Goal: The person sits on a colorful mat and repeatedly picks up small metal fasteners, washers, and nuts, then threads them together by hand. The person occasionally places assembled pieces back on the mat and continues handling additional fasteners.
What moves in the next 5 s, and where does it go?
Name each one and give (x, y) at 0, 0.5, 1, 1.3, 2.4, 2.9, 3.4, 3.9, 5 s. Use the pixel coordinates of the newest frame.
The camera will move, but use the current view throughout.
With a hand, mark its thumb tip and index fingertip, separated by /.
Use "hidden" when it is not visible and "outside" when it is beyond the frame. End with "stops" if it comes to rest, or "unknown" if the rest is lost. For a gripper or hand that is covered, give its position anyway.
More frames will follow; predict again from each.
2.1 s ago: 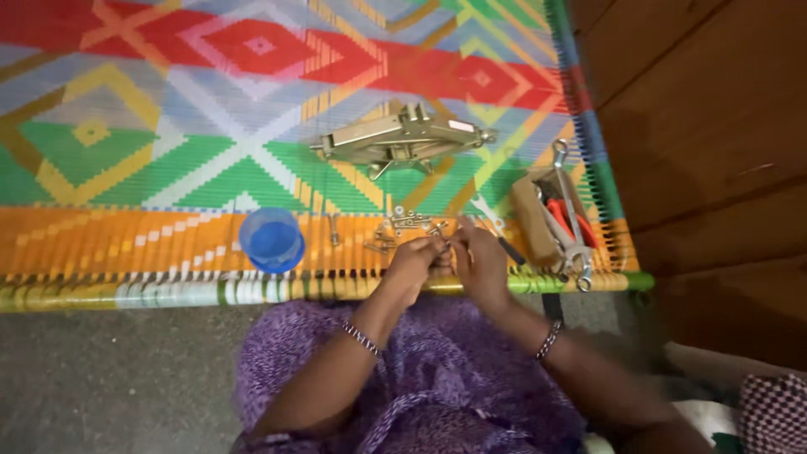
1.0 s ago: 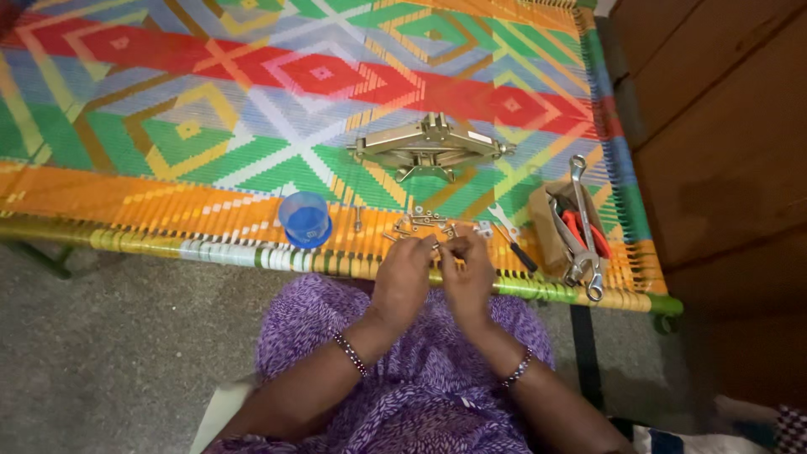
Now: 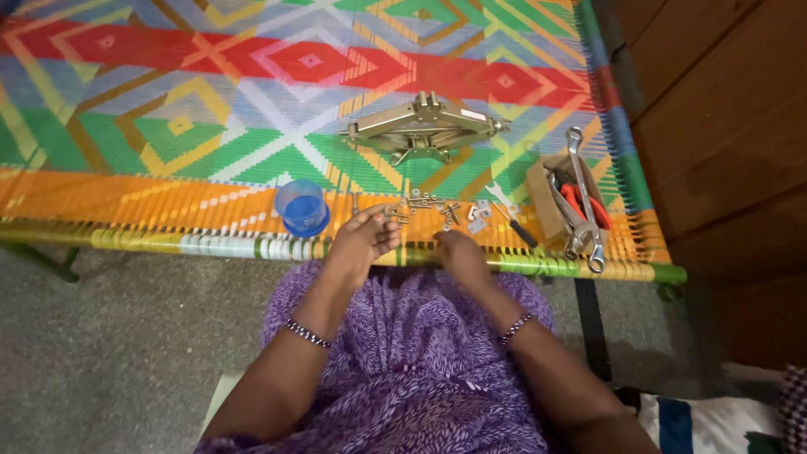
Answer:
silver bolt: (382, 219) (374, 223) (376, 236) (371, 229) (384, 197) (388, 194) (389, 200) (389, 197) (403, 205)
left hand: (378, 217)/(387, 210) (372, 224)/(378, 216) (370, 225)/(375, 216) (370, 220)/(371, 213) (384, 189)/(386, 186) (381, 181)/(392, 181) (384, 185)/(393, 183) (387, 189)/(393, 186) (402, 203)/(402, 200)
right hand: (440, 248)/(436, 237) (441, 268)/(426, 243) (435, 265)/(424, 252) (430, 263)/(420, 255) (453, 241)/(450, 237) (551, 275)/(558, 290) (547, 292)/(537, 300) (559, 285)/(556, 291) (431, 213)/(426, 206)

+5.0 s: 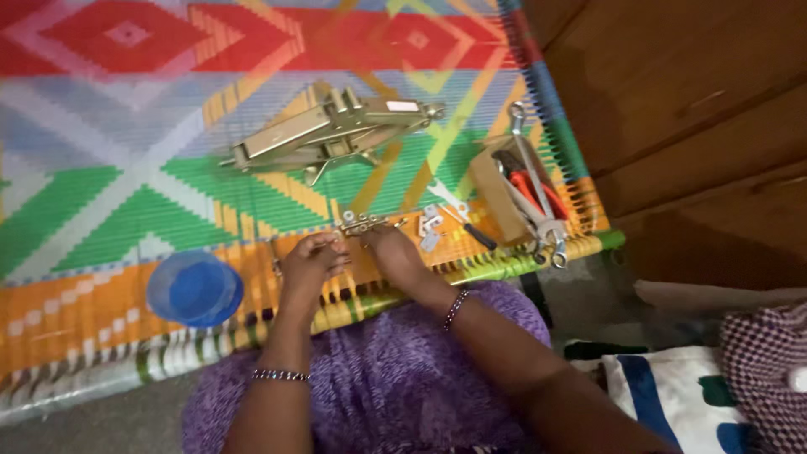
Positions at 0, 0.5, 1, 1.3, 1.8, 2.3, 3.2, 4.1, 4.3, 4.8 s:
flat silver spanner: (448, 198) (448, 198) (448, 198) (448, 198) (447, 192) (412, 205) stops
black-handled screwdriver: (472, 231) (472, 231) (472, 231) (472, 231) (455, 209) (445, 233) stops
silver bolt: (335, 246) (354, 239) (356, 244) (354, 245) (340, 244) (342, 241) (344, 245) (356, 244) (356, 244) (366, 230)
left hand: (334, 246)/(333, 239) (353, 247)/(351, 241) (355, 248)/(352, 246) (354, 248)/(353, 240) (341, 241)/(344, 229) (342, 241)/(344, 230) (347, 243)/(349, 233) stops
right hand: (372, 247)/(364, 240) (370, 245)/(364, 231) (369, 248)/(358, 235) (363, 249)/(364, 238) (460, 210)/(465, 204) (446, 202)/(443, 181) (488, 181)/(487, 173) (365, 250)/(356, 238) (362, 250)/(356, 238) (374, 236)/(369, 220)

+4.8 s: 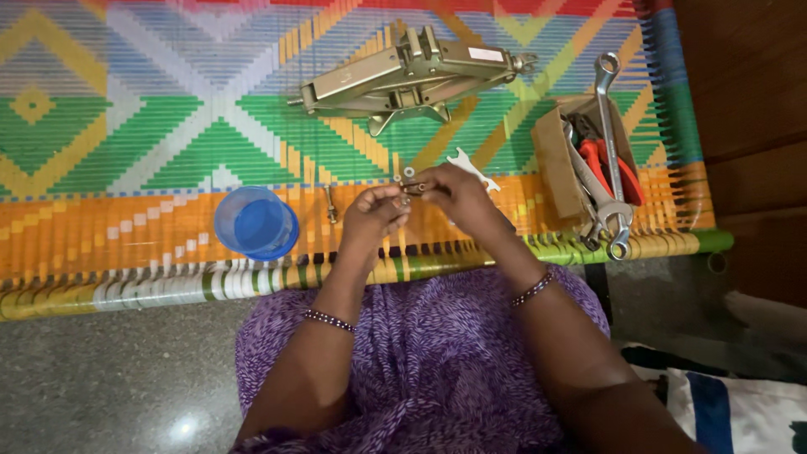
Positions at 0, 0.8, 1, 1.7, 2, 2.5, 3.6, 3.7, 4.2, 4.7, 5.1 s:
silver bolt: (419, 188) (441, 190) (452, 201) hidden hidden hidden hidden hidden hidden hidden hidden
small hex nut: (405, 201) (367, 183) (361, 181) (369, 181) (370, 181) (371, 181) (376, 180) (376, 182) (396, 181) (404, 192) (408, 192)
left hand: (397, 202)/(397, 189) (371, 191)/(366, 184) (366, 188)/(361, 182) (370, 189)/(368, 180) (368, 189)/(369, 180) (371, 188)/(370, 180) (371, 189)/(373, 181) (372, 189)/(374, 182) (403, 200)/(403, 191) stops
right hand: (426, 196)/(423, 177) (449, 205)/(444, 201) (455, 221)/(453, 197) (452, 217)/(448, 212) (491, 213)/(487, 208) (479, 205)/(480, 203) (409, 216)/(402, 199) (415, 210)/(408, 197) (432, 183)/(428, 169) (425, 183)/(420, 173) (417, 186)/(439, 183)

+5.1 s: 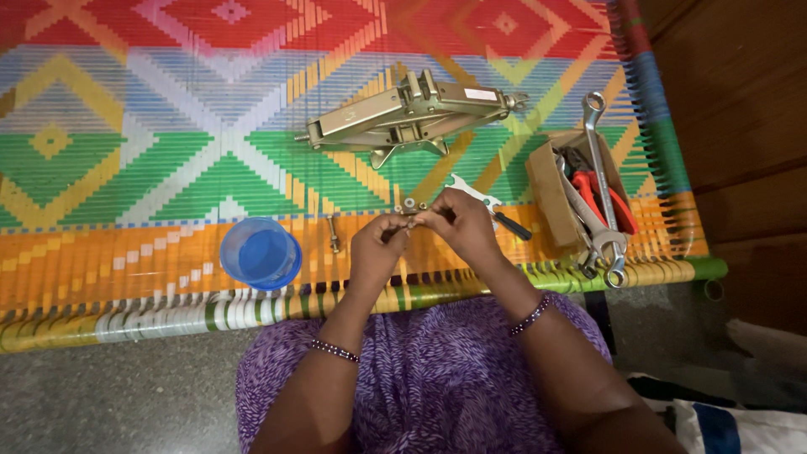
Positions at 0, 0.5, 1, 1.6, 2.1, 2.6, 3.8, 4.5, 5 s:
small hex nut: (410, 222) (410, 224) (410, 225) (412, 226) (402, 232) (411, 227) (418, 233) (407, 243) (411, 246)
long silver bolt: (417, 218) (421, 218) (421, 220) (422, 220) (409, 228) (414, 223) (420, 218) (407, 241) (411, 245)
left hand: (405, 232)/(406, 222) (407, 233)/(408, 222) (407, 231)/(407, 220) (408, 234)/(409, 223) (408, 233)/(406, 220) (409, 234)/(408, 223) (410, 236)/(409, 232) (397, 218)/(406, 215) (407, 224)/(414, 226)
right hand: (418, 216)/(439, 214) (428, 225)/(426, 203) (424, 223)/(425, 203) (430, 222)/(423, 204) (417, 221)/(437, 220) (421, 221)/(425, 209) (421, 230)/(422, 229) (416, 234)/(407, 241) (415, 238)/(401, 235)

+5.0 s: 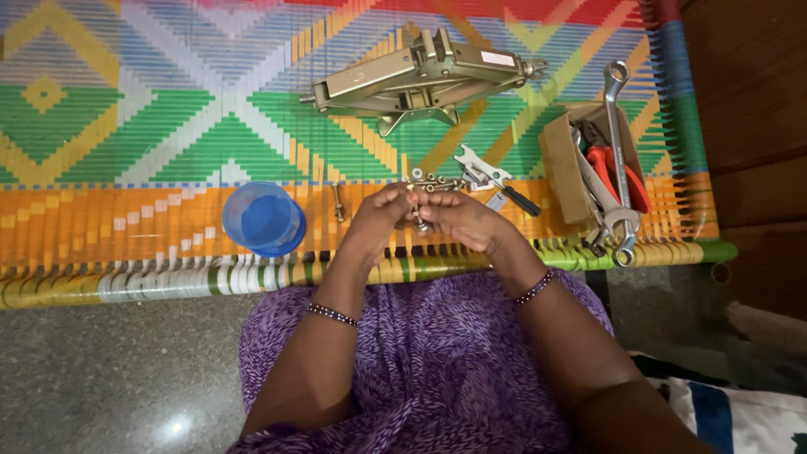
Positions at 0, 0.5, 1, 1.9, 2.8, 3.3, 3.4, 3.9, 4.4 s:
small hex nut: (419, 217) (415, 218) (420, 217) (416, 213) hidden hidden hidden (399, 192) (408, 195)
long silver bolt: (419, 216) (416, 219) (420, 216) (416, 214) (412, 204) (412, 203) (408, 203) (396, 191) (405, 195)
left hand: (416, 194)/(423, 196) (420, 197)/(413, 205) (412, 193)/(414, 196) (410, 191)/(415, 197) (410, 190)/(402, 200) (405, 190)/(405, 195) (401, 189)/(402, 193) (391, 183)/(391, 187) (399, 188)/(403, 192)
right hand: (423, 209)/(408, 205) (421, 212)/(410, 210) (423, 206)/(412, 210) (418, 203)/(404, 205) (405, 209)/(412, 202) (407, 205)/(407, 203) (400, 208)/(401, 210) (415, 201)/(414, 183) (408, 201)/(414, 192)

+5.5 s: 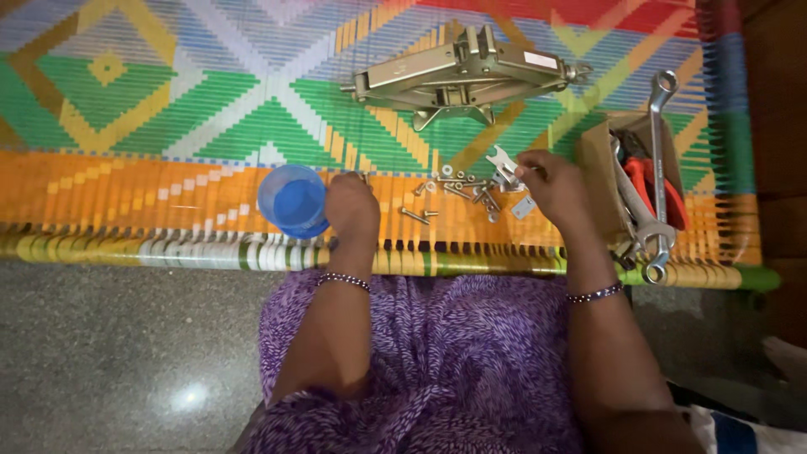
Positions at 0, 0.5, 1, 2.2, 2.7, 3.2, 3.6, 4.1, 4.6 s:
long silver bolt: (358, 178) hidden hidden (364, 195) stops
left hand: (363, 185)/(360, 187) (371, 191)/(371, 174) (370, 193)/(370, 177) (420, 202)/(430, 185) (413, 199)/(425, 172) (409, 185)/(416, 172) (413, 191)/(420, 178) (413, 194)/(420, 184) (419, 196)/(428, 188)
right hand: (518, 170)/(523, 158) (509, 175)/(512, 162) (528, 171)/(529, 158) (474, 198)/(453, 186) (481, 183)/(466, 159) (474, 189)/(460, 180) (449, 200)/(436, 182) (455, 197)/(448, 176) (463, 192)/(453, 183)

